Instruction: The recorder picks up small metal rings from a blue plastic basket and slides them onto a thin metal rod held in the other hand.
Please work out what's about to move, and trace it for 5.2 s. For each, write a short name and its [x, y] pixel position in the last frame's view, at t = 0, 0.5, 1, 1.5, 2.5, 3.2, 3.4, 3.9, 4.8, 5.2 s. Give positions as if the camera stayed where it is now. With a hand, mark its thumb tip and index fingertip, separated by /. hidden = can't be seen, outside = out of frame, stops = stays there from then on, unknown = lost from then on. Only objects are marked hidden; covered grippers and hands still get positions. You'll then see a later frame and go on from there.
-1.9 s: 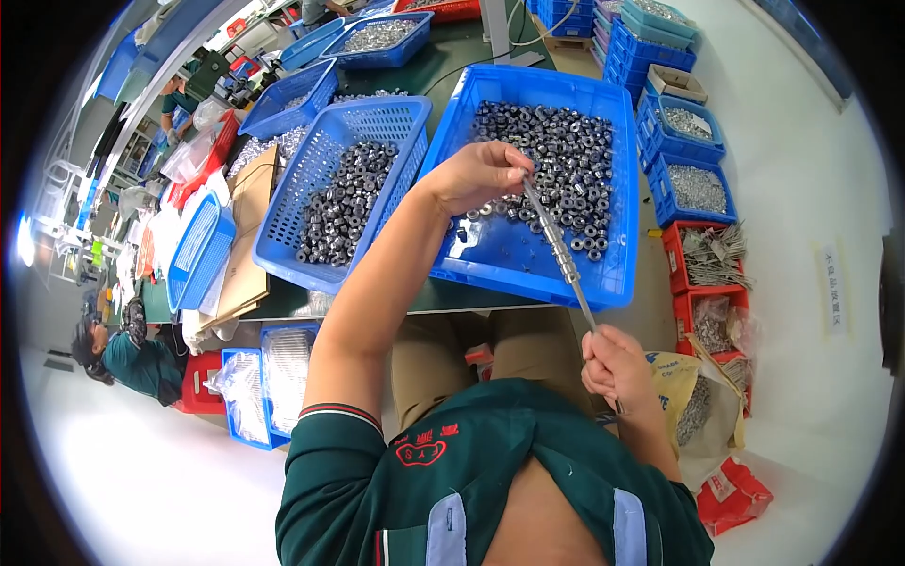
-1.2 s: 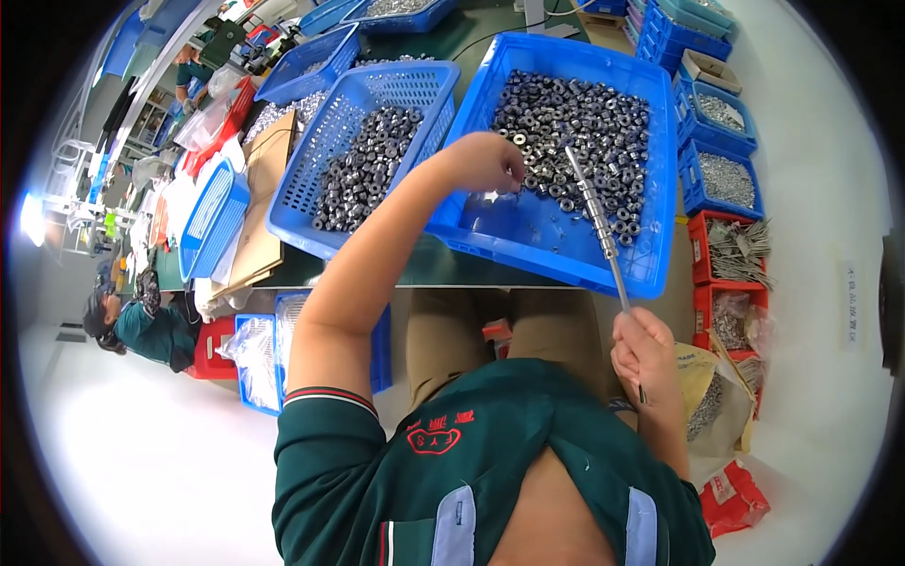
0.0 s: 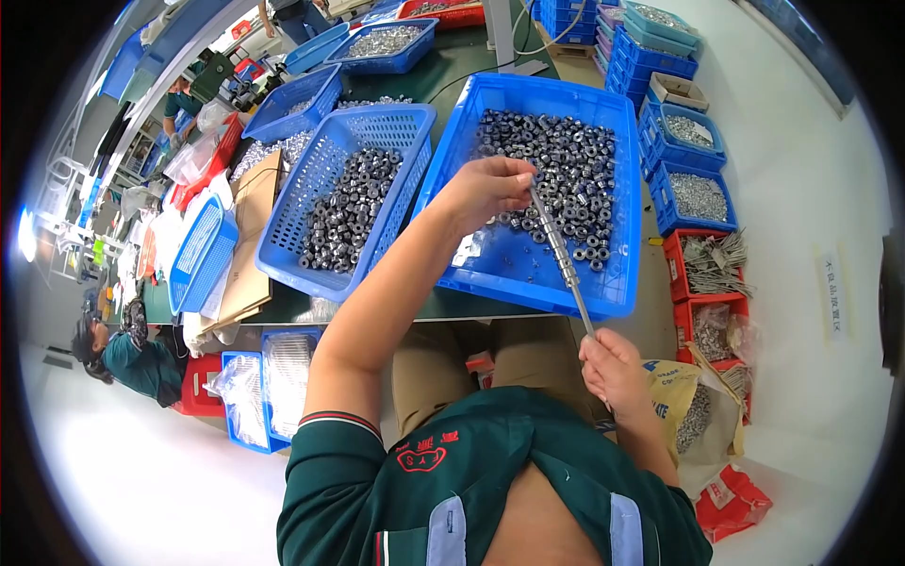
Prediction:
thin metal rod: [575, 290] [594, 286] [597, 289] [599, 292] [578, 290] [570, 277] [569, 274] [564, 268] [550, 278] [546, 272]
stack of small metal rings: [561, 255] [582, 239] [585, 242] [588, 244] [563, 249] [558, 237] [556, 233] [549, 221] [531, 231] [526, 221]
small metal ring: hidden hidden hidden hidden [536, 179] [535, 164] [532, 156] [513, 132] hidden hidden
left hand: [530, 180]/[535, 173] [528, 187]/[529, 178] [512, 226]/[519, 219] [510, 230]/[517, 219] [525, 170]/[532, 170] [524, 160]/[535, 154] [520, 151]/[536, 155] [512, 150]/[530, 157] [487, 128]/[499, 153] [465, 123]/[492, 134]

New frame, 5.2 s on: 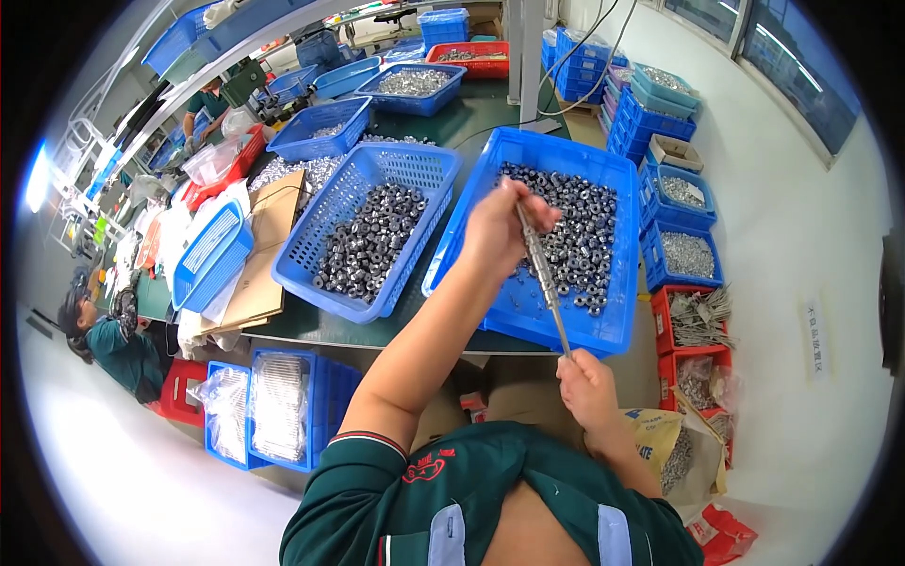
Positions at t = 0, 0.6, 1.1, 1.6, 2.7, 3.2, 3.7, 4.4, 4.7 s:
thin metal rod: [554, 311] [569, 329] [563, 332] [576, 327] [590, 325] [579, 341] [566, 347] [560, 336] [522, 293]
stack of small metal rings: [540, 265] [554, 283] [548, 289] [563, 284] [582, 283] [564, 300] [547, 309] [537, 288] [481, 233]
small metal ring: hidden [495, 197] [513, 211] [508, 215] hidden [507, 225] [511, 233] hidden hidden
left hand: [496, 172]/[519, 185] [482, 172]/[506, 166] [498, 188]/[523, 185] [500, 199]/[518, 204] [513, 212]/[514, 209] [493, 213]/[509, 209] [503, 231]/[514, 222] [506, 237]/[517, 208] [431, 226]/[454, 191]
right hand: [567, 361]/[566, 381] [575, 377]/[572, 393] [572, 382]/[571, 397] [581, 376]/[579, 392] [593, 372]/[589, 388] [588, 388]/[585, 402] [579, 395]/[578, 407] [576, 384]/[572, 399] [531, 318]/[531, 337]

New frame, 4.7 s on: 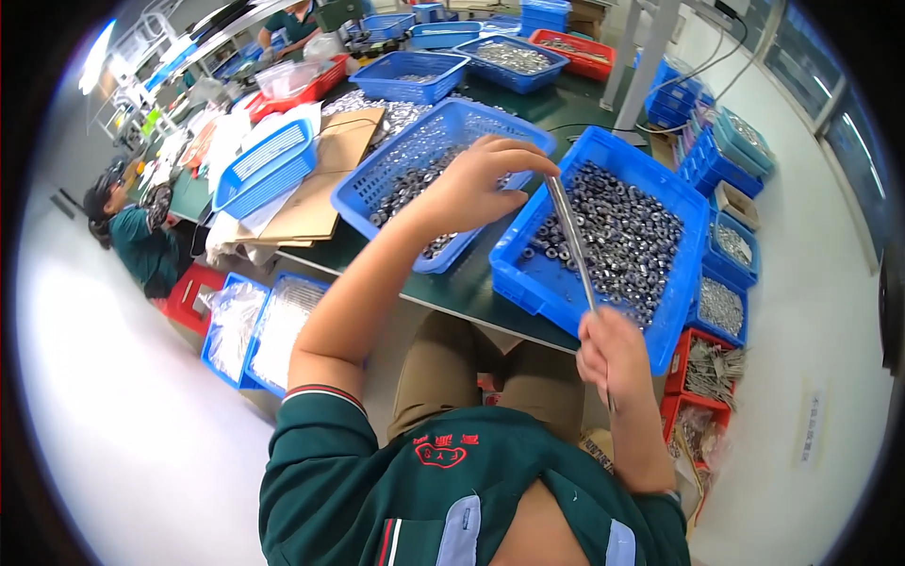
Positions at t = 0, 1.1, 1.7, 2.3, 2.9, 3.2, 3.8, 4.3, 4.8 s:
thin metal rod: [588, 289] [631, 294] [633, 340] [630, 342] [618, 341] [614, 343] [630, 328] [630, 343] [623, 344]
small metal ring: hidden hidden hidden hidden [595, 222] [602, 231] [619, 283] [630, 327] [622, 336]
left hand: [520, 197]/[552, 171] [515, 158]/[521, 142] [547, 247]/[553, 246] [549, 267]/[555, 261] [596, 211]/[598, 225] [603, 220]/[605, 231] [621, 278]/[620, 279] [563, 265]/[573, 261] [600, 221]/[608, 220]
right hand: [590, 315]/[584, 334] [619, 343]/[606, 353] [620, 388]/[613, 395] [618, 387]/[613, 393] [614, 393]/[610, 401] [613, 393]/[607, 402] [623, 371]/[614, 379] [623, 388]/[615, 395] [620, 396]/[613, 405]

